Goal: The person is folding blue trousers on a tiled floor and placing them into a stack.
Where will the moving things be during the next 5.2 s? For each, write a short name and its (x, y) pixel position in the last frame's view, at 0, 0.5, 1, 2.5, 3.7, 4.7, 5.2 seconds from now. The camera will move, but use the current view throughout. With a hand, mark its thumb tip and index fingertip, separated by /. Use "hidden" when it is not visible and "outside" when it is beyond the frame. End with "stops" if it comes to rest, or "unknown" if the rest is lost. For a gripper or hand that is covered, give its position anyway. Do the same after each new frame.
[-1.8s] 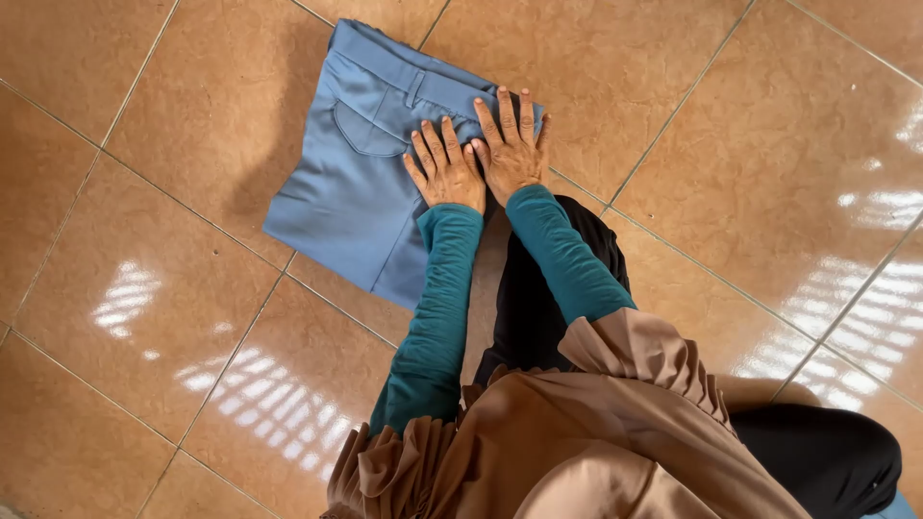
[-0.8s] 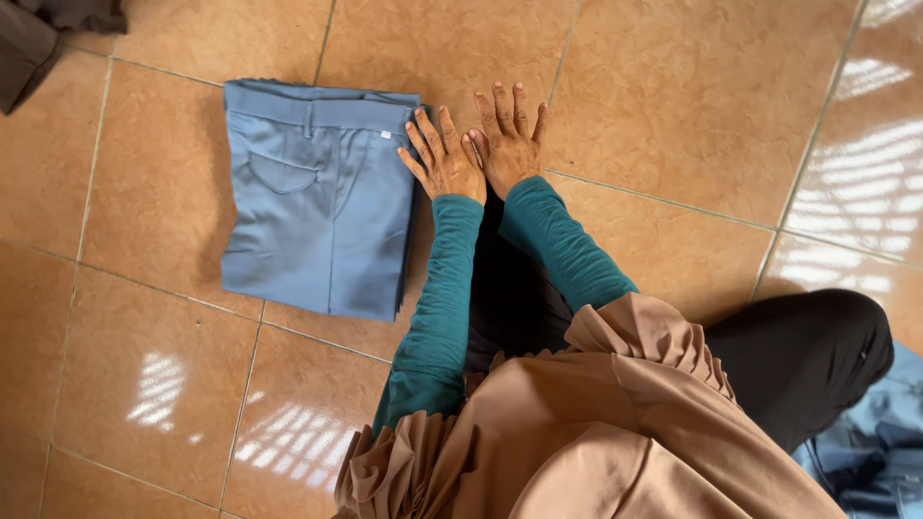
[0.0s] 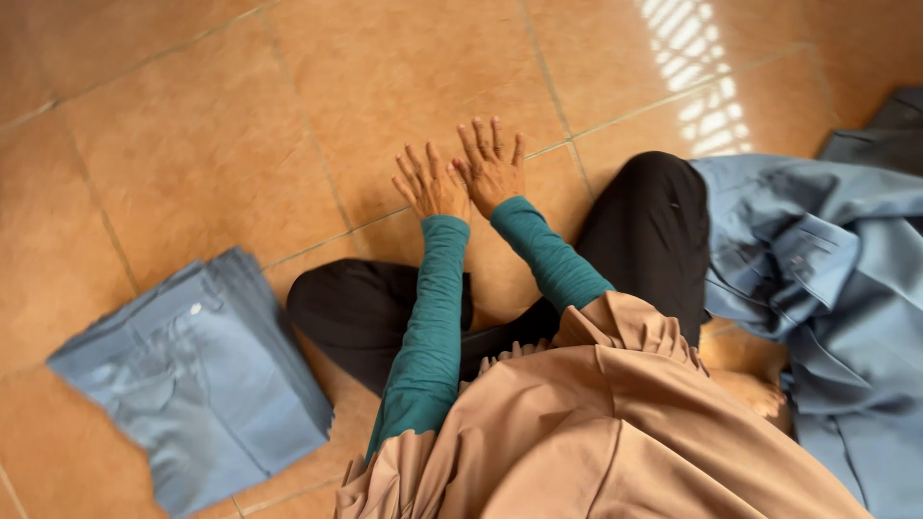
blue trousers: (834, 274) (834, 274) (920, 321) outside (747, 145) (415, 128) (404, 139)
left hand: (448, 166)/(428, 142) (642, 149)/(645, 114) (702, 277)/(698, 236) (684, 103)/(696, 91) (480, 134)/(487, 132) (400, 155)/(421, 186) (369, 160)/(386, 168)
right hand: (453, 161)/(460, 125) (648, 148)/(678, 120) (788, 225)/(802, 203) (797, 187)/(818, 146) (650, 148)/(657, 163) (418, 184)/(426, 184) (515, 175)/(518, 180)

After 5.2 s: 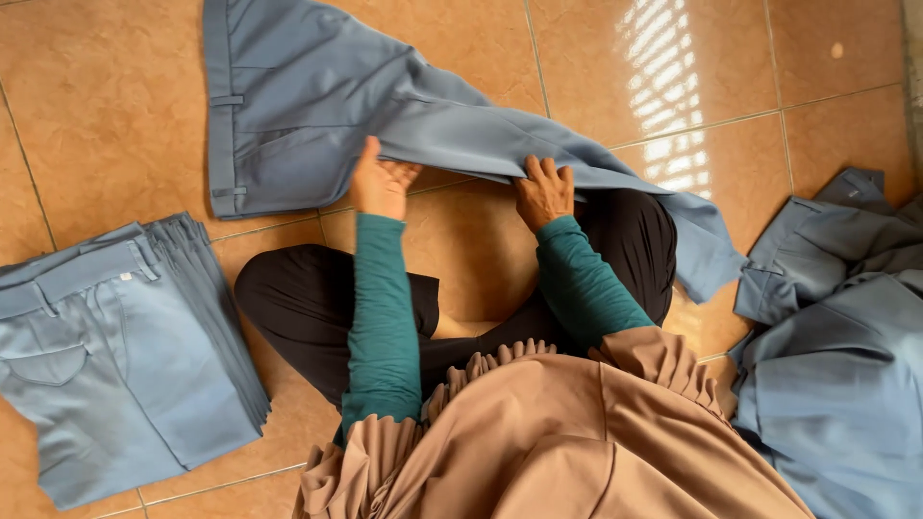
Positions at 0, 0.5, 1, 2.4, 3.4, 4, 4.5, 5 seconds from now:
blue trousers: (425, 123) (391, 145) (382, 79) (379, 124) (381, 124) (386, 124) (381, 137) (379, 140)
left hand: (372, 137)/(387, 150) (405, 168)/(420, 177) (344, 39)/(358, 52) (392, 206)/(389, 187) (391, 184)/(388, 180) (378, 182)/(377, 176) (372, 196)/(369, 194) (369, 216)/(369, 204)
right hand: (520, 180)/(523, 186) (502, 196)/(512, 200) (578, 127)/(570, 123) (551, 94)/(558, 90) (540, 123)/(553, 126) (598, 119)/(599, 119) (575, 170)/(582, 170) (554, 169)/(580, 163)

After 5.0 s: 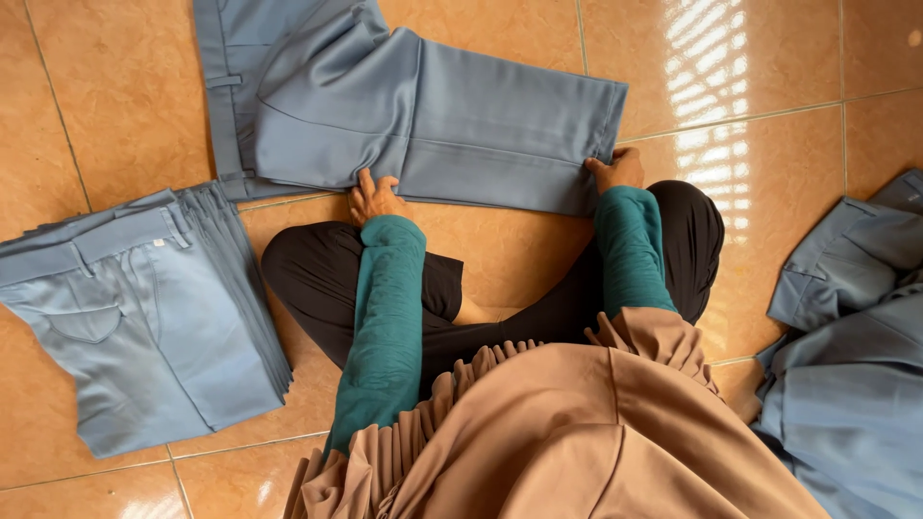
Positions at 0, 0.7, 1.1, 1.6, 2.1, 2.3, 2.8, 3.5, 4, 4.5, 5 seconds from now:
blue trousers: (408, 123) (412, 111) (405, 106) (410, 115) (412, 120) (417, 124) (489, 116) (458, 98) (452, 96) (452, 109) (458, 107)
left hand: (394, 201)/(395, 188) (471, 114)/(470, 92) (441, 101)/(421, 74) (483, 131)/(469, 102) (460, 148)/(436, 121) (459, 150)/(435, 124) (559, 152)/(543, 128) (617, 103)/(616, 106) (484, 105)/(470, 104) (477, 102)/(454, 82) (552, 103)/(542, 68)
right hand: (587, 162)/(615, 156) (576, 95)/(598, 70) (572, 83)/(586, 52) (533, 125)/(549, 95) (597, 132)/(636, 118) (596, 137)/(621, 135) (762, 101)/(759, 79) (649, 30)/outside (495, 94)/(496, 80) (552, 89)/(567, 59) (581, 70)/(600, 41)

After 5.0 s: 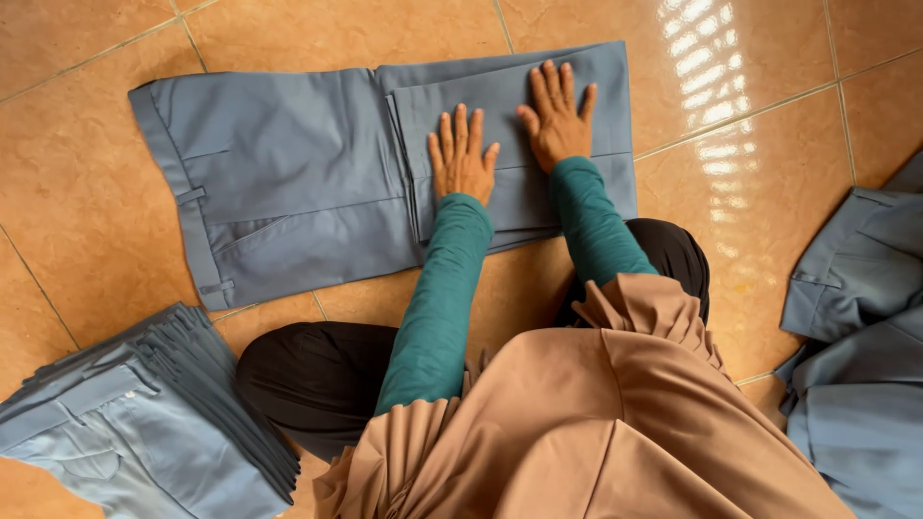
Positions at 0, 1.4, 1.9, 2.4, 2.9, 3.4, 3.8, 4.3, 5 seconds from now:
blue trousers: (397, 170) (405, 160) (400, 176) (435, 197) (386, 191) (448, 162) (445, 173) (443, 180) (437, 183)
left hand: (496, 145)/(477, 110) (455, 205)/(431, 178) (491, 257)/(435, 212) (525, 257)/(510, 228) (506, 260)/(508, 274) (473, 250)/(485, 246) (374, 227)/(353, 206) (370, 264)/(356, 243) (430, 217)/(410, 191)
right hand: (518, 106)/(535, 68) (611, 139)/(631, 113) (630, 166)/(627, 145) (540, 188)/(552, 159) (414, 212)/(413, 182) (514, 189)/(505, 150) (512, 206)/(508, 167) (517, 213)/(507, 178) (483, 200)/(484, 168)

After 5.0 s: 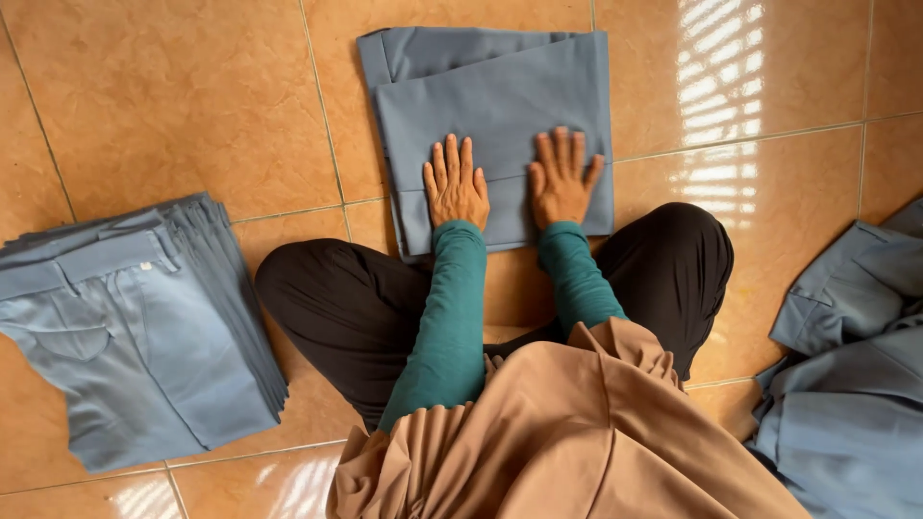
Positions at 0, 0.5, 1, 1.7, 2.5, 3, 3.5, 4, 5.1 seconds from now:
blue trousers: (493, 137) (489, 135) (487, 129) (492, 139) (488, 129) (489, 127) (484, 130) (494, 124) (441, 172)
left hand: (478, 169)/(466, 139) (475, 168)/(465, 135) (473, 168)/(463, 134) (475, 167)/(465, 134) (475, 166)/(463, 133) (477, 165)/(465, 133) (473, 168)/(465, 138) (434, 191)/(387, 168) (470, 139)/(414, 124)
right hand: (532, 164)/(541, 133) (523, 114)/(536, 74) (556, 68)/(574, 30) (564, 69)/(571, 45) (505, 90)/(519, 51) (516, 155)/(539, 120) (569, 167)/(594, 139) (584, 150)/(607, 117) (509, 240)/(510, 215)

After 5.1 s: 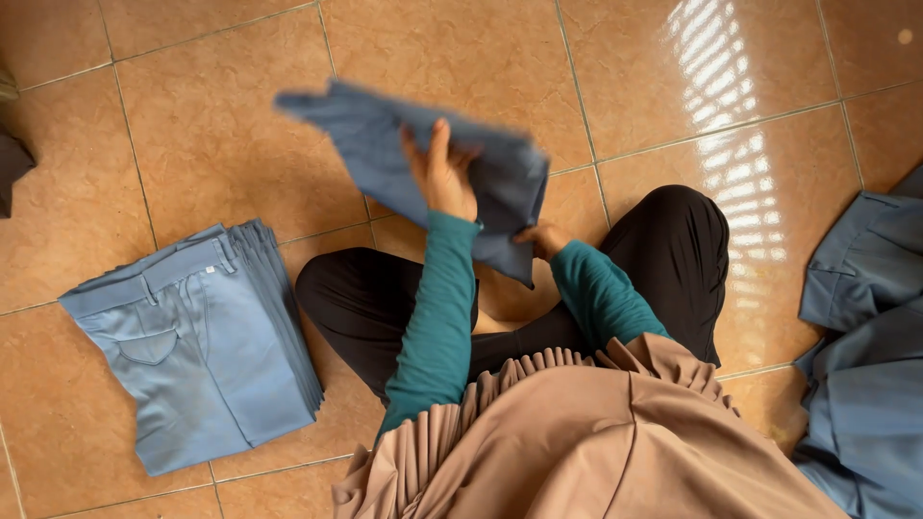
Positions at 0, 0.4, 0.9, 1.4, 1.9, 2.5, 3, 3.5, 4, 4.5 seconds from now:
blue trousers: (440, 173) (477, 130) (480, 142) (482, 141) (486, 141) (489, 142) (503, 146) (500, 138) (422, 140) (169, 318)
left hand: (446, 119)/(408, 123) (492, 206)/(514, 247) (432, 215)/(397, 223) (517, 203)/(515, 173) (478, 152)/(461, 119) (409, 147)/(389, 131) (444, 158)/(412, 163) (441, 153)/(423, 159) (357, 133)/(343, 135) (91, 327)/(67, 347)
right hand: (512, 239)/(514, 221) (526, 196)/(532, 188) (548, 210)/(552, 188) (524, 185)/(532, 155) (532, 138)/(553, 109) (520, 128)/(536, 99) (555, 138)/(586, 117) (549, 142)/(568, 124) (449, 123)/(460, 90) (205, 300)/(205, 253)

